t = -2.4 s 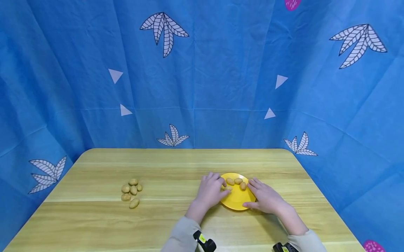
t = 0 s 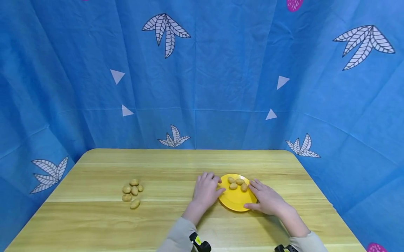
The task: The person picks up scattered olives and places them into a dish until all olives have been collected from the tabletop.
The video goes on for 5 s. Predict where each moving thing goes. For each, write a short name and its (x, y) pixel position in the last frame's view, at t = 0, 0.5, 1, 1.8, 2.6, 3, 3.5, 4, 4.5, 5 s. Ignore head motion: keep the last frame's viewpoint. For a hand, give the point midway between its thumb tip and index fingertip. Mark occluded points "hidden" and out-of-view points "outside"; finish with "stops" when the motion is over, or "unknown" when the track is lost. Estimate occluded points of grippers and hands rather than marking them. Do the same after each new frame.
yellow-green olive: (135, 204) (135, 204) (135, 204) (135, 204) (135, 204) (135, 204) (134, 204) (134, 204) (137, 203) (142, 197)
left hand: (224, 185) (215, 183) (202, 183) (173, 188) (146, 195) (139, 202) (136, 205) (136, 205) (137, 203) (143, 198)

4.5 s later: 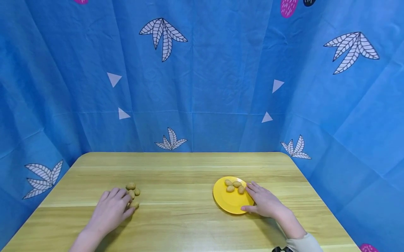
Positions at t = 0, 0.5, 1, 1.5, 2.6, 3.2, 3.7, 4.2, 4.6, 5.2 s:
yellow-green olive: (134, 205) (140, 200) (151, 193) (167, 187) (202, 179) (216, 180) (220, 183) (220, 184) (222, 185) (224, 185)
left hand: (135, 205) (141, 200) (152, 194) (167, 187) (201, 180) (215, 181) (220, 184) (221, 186) stops

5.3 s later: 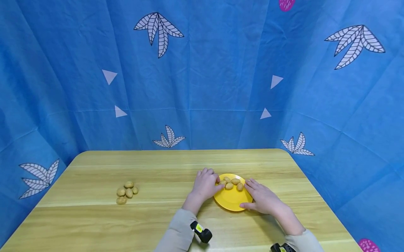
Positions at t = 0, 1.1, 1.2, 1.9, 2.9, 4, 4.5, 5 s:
left hand: (222, 184) (213, 181) (210, 180) (195, 184) (162, 194) (128, 199) (125, 201) (124, 201)

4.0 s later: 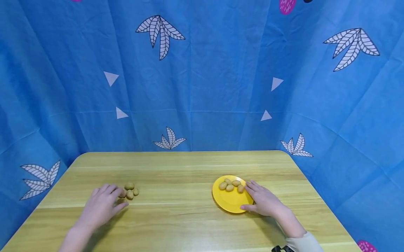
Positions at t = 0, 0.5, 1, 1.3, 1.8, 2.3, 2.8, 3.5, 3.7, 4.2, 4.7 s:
yellow-green olive: (121, 201) (122, 201) (123, 200) (123, 200) (123, 200) (129, 198) (143, 199) (166, 195) (174, 193) (192, 191) (209, 189)
left hand: (129, 200) (126, 202) (125, 202) (125, 202) (126, 201) (132, 200) (146, 199) (167, 195) (174, 193) (192, 191) (208, 189)

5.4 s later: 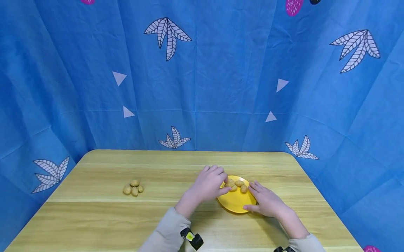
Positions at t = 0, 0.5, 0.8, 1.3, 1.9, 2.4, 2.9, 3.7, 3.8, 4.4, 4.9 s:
yellow-green olive: (230, 184) (236, 184) (236, 185) (236, 188) (237, 190) stops
left hand: (229, 186) (234, 186) (235, 187) (235, 191) (237, 191) (239, 189) (239, 189) (227, 188) (225, 188) (209, 187) (198, 185)

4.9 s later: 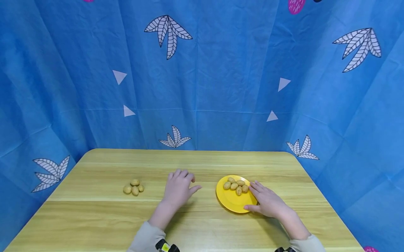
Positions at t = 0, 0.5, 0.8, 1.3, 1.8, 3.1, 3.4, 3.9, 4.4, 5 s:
yellow-green olive: (128, 189) (128, 189) (128, 189) hidden hidden (128, 188) (127, 188) (127, 187) (127, 181) (136, 174)
left hand: (199, 184) (181, 182) (169, 180) (150, 178) (138, 180) (130, 187) (130, 187) (130, 186) (130, 180) (138, 173)

